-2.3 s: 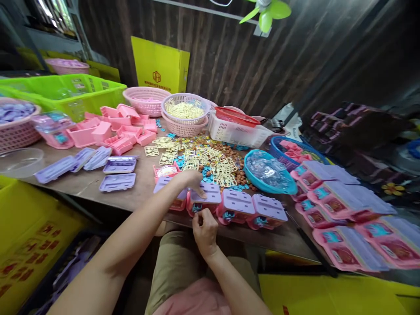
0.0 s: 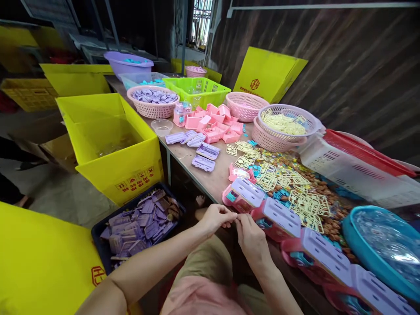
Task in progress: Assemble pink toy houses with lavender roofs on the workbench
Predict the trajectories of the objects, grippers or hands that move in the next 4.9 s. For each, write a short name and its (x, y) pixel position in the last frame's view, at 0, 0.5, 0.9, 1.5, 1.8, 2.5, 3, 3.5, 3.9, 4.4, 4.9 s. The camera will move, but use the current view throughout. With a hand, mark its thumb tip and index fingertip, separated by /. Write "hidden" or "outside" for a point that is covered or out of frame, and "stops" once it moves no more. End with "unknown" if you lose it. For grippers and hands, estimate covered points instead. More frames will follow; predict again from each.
pink toy house with lavender roof: (322, 258) (322, 258) (322, 258) (322, 258) (322, 258) (322, 258) (324, 257) (327, 262) (330, 263) outside outside
left hand: (240, 212)/(233, 219) (246, 196)/(250, 180) (244, 195)/(241, 177) (243, 195)/(241, 178) (240, 198)/(244, 180) (251, 209)/(262, 189) (272, 224)/(278, 197) (270, 221)/(279, 205) (274, 224)/(284, 207) stops
right hand: (238, 219)/(234, 222) (238, 213)/(235, 218) (233, 208)/(231, 213) (232, 206)/(229, 211) (252, 213)/(246, 209) (279, 231)/(278, 201) (320, 271)/(314, 227) (304, 267)/(311, 226) (307, 268)/(312, 229) outside unknown

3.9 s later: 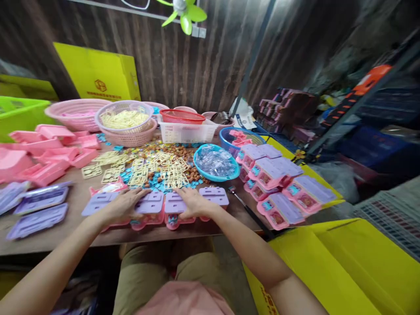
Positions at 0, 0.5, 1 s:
pink toy house with lavender roof: (178, 208) (276, 181) (286, 194)
right hand: (180, 220)/(173, 191) (269, 184)/(278, 168) (278, 192)/(297, 177)

